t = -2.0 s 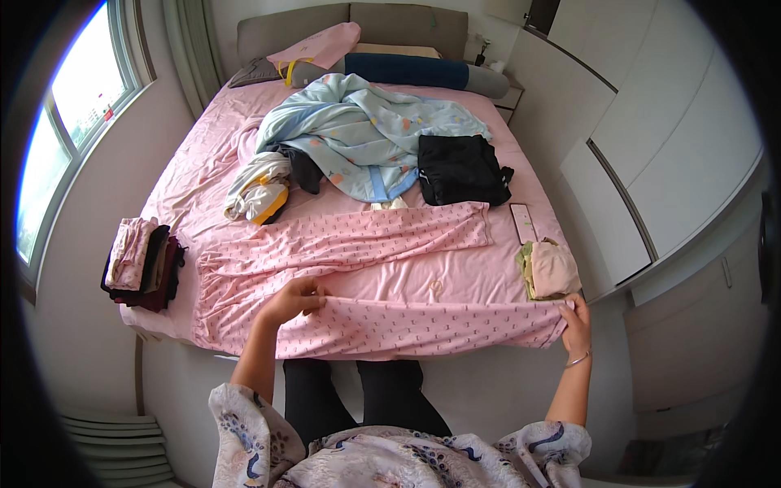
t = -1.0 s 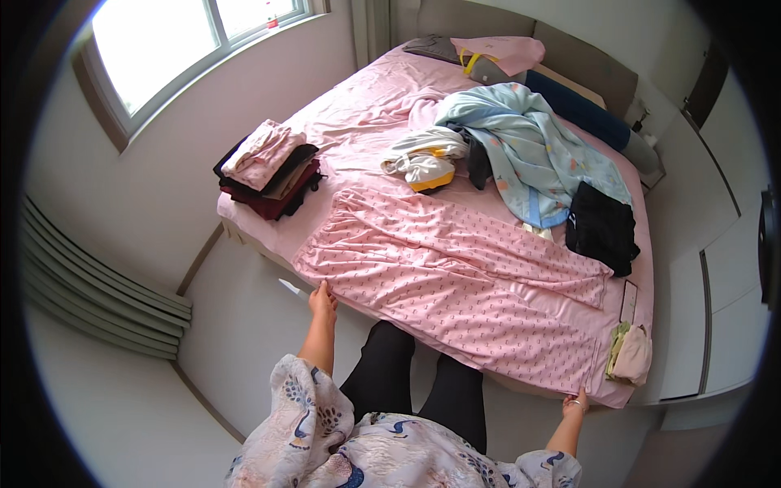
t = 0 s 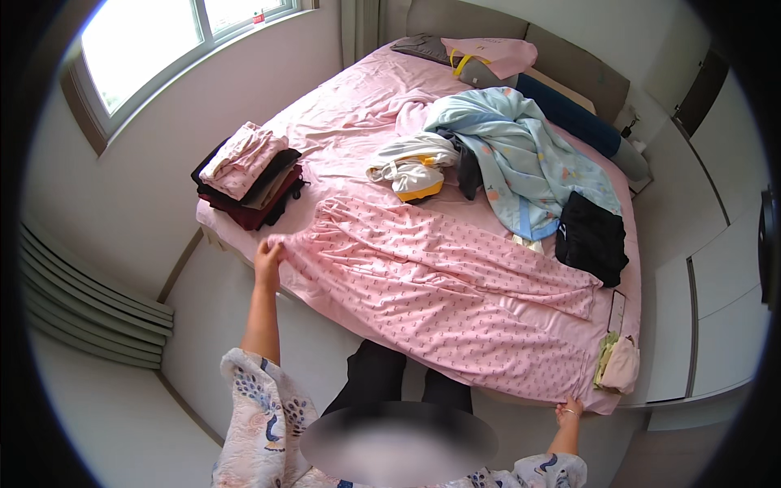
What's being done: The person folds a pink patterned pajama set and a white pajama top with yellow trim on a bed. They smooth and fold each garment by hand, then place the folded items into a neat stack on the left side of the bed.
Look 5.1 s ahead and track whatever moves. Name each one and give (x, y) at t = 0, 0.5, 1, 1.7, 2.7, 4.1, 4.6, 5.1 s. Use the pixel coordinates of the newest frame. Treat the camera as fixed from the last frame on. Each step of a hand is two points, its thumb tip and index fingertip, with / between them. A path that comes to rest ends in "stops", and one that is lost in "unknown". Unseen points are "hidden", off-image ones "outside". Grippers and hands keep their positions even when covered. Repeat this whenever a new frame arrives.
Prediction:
pink patterned pajama pants: (427, 281) (434, 299) (440, 274) (416, 292) (452, 275) (461, 300) (456, 316) (451, 315)
left hand: (282, 244)/(282, 241) (272, 239)/(270, 234) (231, 199)/(235, 186) (290, 246)/(291, 238) (300, 244)/(304, 244) (270, 221)/(271, 216) (272, 228)/(272, 222) (261, 227)/(262, 221)
right hand: (569, 394)/(571, 396) (611, 379)/(606, 376) (645, 381)/(640, 377) (603, 374)/(599, 374) (583, 312)/(586, 310) (604, 345)/(604, 347) (568, 386)/(566, 389) (570, 393)/(570, 393)

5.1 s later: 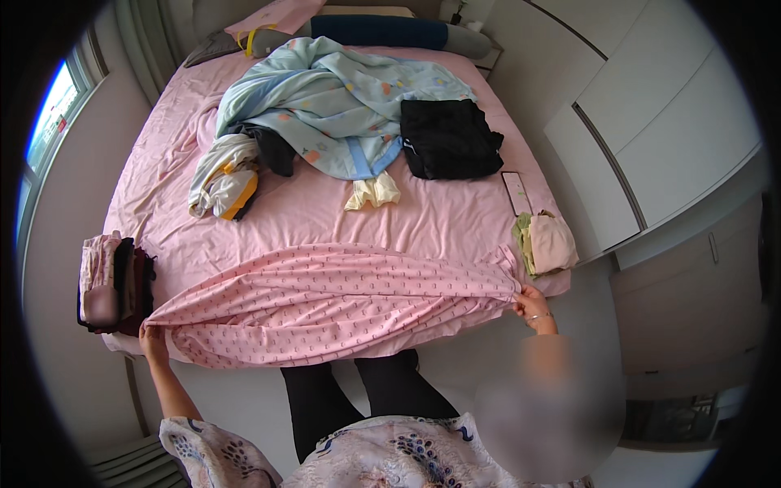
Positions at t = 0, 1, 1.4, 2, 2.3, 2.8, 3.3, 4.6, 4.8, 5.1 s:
pink patterned pajama pants: (336, 299) (324, 308) (319, 268) (313, 271) (315, 272) (336, 266) (322, 267) (310, 245) stops
left hand: (150, 323)/(148, 318) (142, 305)/(140, 303) (147, 256)/(147, 256) (183, 295)/(181, 290) (189, 313)/(189, 310) (203, 317)/(199, 310) (194, 344)/(194, 339) (239, 315)/(235, 311) (250, 309)/(251, 306) (252, 290)/(256, 283)
right hand: (511, 298)/(511, 297) (577, 237)/(576, 236) (546, 188)/(547, 187) (522, 240)/(521, 236) (527, 258)/(524, 257) (497, 280)/(494, 277) (505, 263)/(508, 259) (411, 250)/(409, 250) (406, 252)/(400, 255) (398, 241)/(397, 236)

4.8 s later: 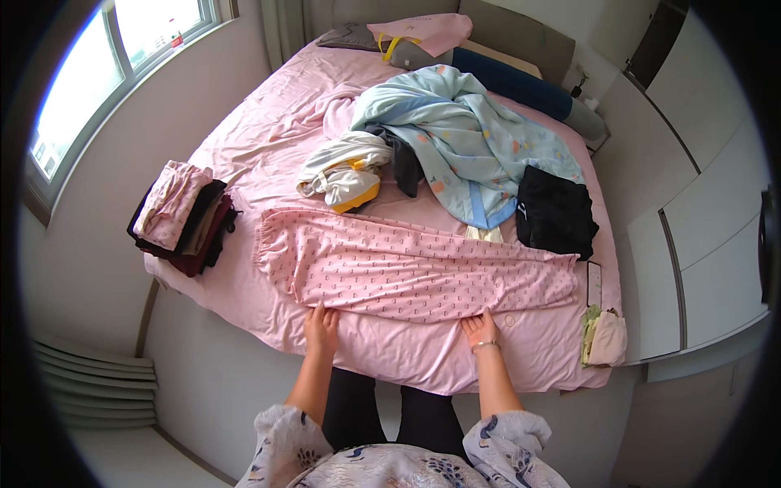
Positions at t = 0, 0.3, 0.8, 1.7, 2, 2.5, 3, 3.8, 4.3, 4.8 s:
pink patterned pajama pants: (403, 268) (405, 268) (406, 302) (441, 323) (424, 325) (415, 319) (417, 314) (416, 313) (396, 321) (393, 315)
left hand: (321, 302)/(322, 299) (334, 287)/(338, 281) (285, 308)/(293, 298) (303, 310)/(310, 300) (294, 314)/(278, 305) (429, 387)/(436, 374) (425, 356)/(430, 346) (434, 320)/(427, 323) (315, 305)/(310, 287) (317, 288)/(315, 271)
right hand: (486, 306)/(477, 306) (484, 294)/(484, 288) (525, 308)/(515, 302) (604, 333)/(598, 333) (544, 314)/(542, 315) (504, 354)/(510, 342) (517, 345)/(520, 338) (527, 346)/(525, 345) (485, 342)/(496, 333) (445, 340)/(453, 318)

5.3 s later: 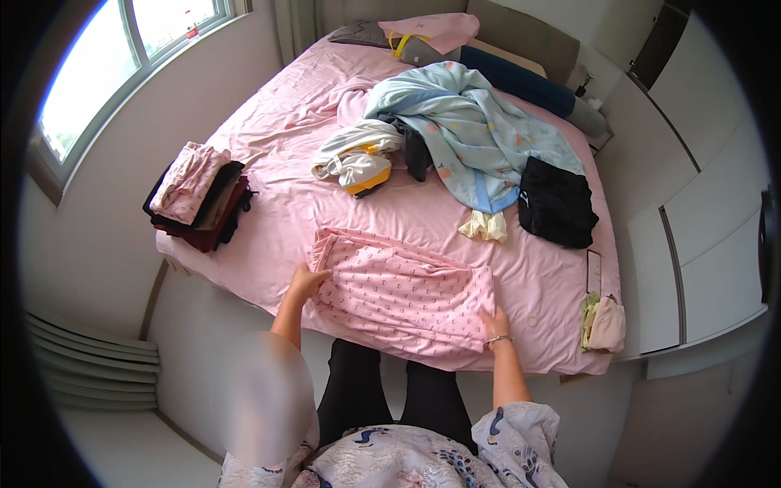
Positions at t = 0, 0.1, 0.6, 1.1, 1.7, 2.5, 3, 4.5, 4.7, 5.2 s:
pink patterned pajama pants: (403, 293) (409, 285) (406, 292) (402, 297) (437, 300) (447, 299) (446, 299) (446, 305) (444, 307) (437, 317)
left hand: (326, 273)/(318, 267) (327, 272)/(324, 267) (300, 286)/(314, 280) (316, 288)/(316, 283) (406, 282)/(396, 269) (390, 312)/(391, 308) (412, 335)/(405, 319) (388, 327)/(398, 321) (397, 325)/(400, 319) (392, 332)/(399, 326)
right hand: (480, 308)/(480, 304) (490, 294)/(490, 288) (496, 320)/(484, 317) (474, 339)/(475, 337) (488, 329)/(476, 328) (476, 300)/(479, 302) (461, 306)/(469, 304) (475, 324)/(472, 317) (467, 335)/(466, 324) (482, 329)/(470, 325)

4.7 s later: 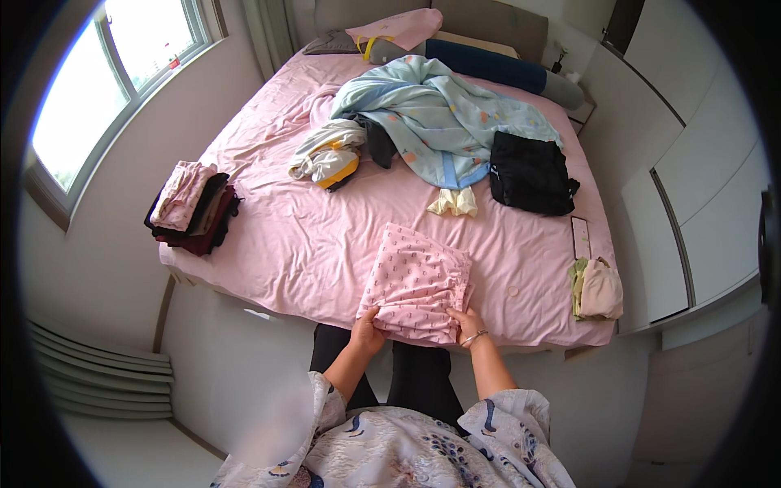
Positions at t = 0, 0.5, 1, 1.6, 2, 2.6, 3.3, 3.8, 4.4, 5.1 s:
pink patterned pajama pants: (417, 284) (412, 294) (409, 298) (259, 250) (164, 177) (178, 199) stops
white pajama top with yellow trim: (327, 152) (327, 152) (327, 152) (327, 152) (327, 152) (327, 152) (327, 152) (338, 199) (375, 273) (389, 226)
left hand: (375, 306)/(381, 301) (370, 313)/(380, 309) (383, 310)/(382, 309) (231, 265)/(232, 255) (139, 200)/(141, 195) (161, 235)/(163, 233) (330, 166)/(317, 149) (348, 257)/(350, 254) (335, 307)/(325, 302) (337, 297)/(326, 283)
right hand: (447, 311)/(447, 301) (462, 304)/(451, 302) (452, 301)/(443, 299) (307, 236)/(308, 228) (195, 170)/(197, 159) (229, 211)/(233, 209) (418, 270)/(424, 255) (417, 275)/(424, 261) (429, 274)/(424, 278) (481, 256)/(475, 255)

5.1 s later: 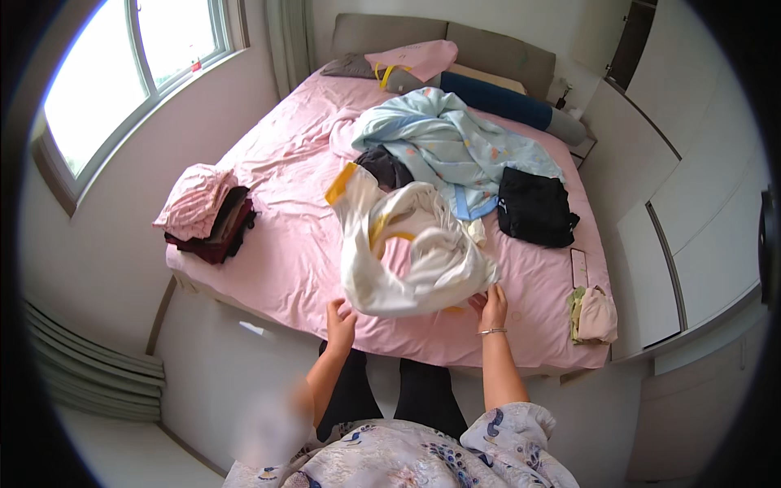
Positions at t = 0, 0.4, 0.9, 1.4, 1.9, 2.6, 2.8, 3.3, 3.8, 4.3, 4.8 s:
white pajama top with yellow trim: (409, 250) (413, 276) (391, 294) (392, 295) (390, 304) (395, 301) (394, 301) (412, 283) (404, 312) (404, 313) (419, 320)
left hand: (354, 315)/(344, 300) (371, 294)/(357, 281) (307, 325)/(312, 316) (344, 292)/(336, 280) (341, 308)/(338, 304) (343, 257)/(333, 245) (389, 303)/(388, 293) (345, 250)/(353, 249) (308, 266)/(315, 261) (386, 331)/(383, 324) (386, 325)/(382, 316)
right hand: (492, 283)/(486, 281) (480, 289)/(482, 287) (472, 326)/(475, 328) (437, 293)/(443, 284) (455, 308)/(445, 304) (464, 266)/(467, 262) (424, 318)/(426, 311) (508, 288)/(512, 281) (480, 355)/(484, 346) (437, 306)/(438, 303) (502, 278)/(505, 276)

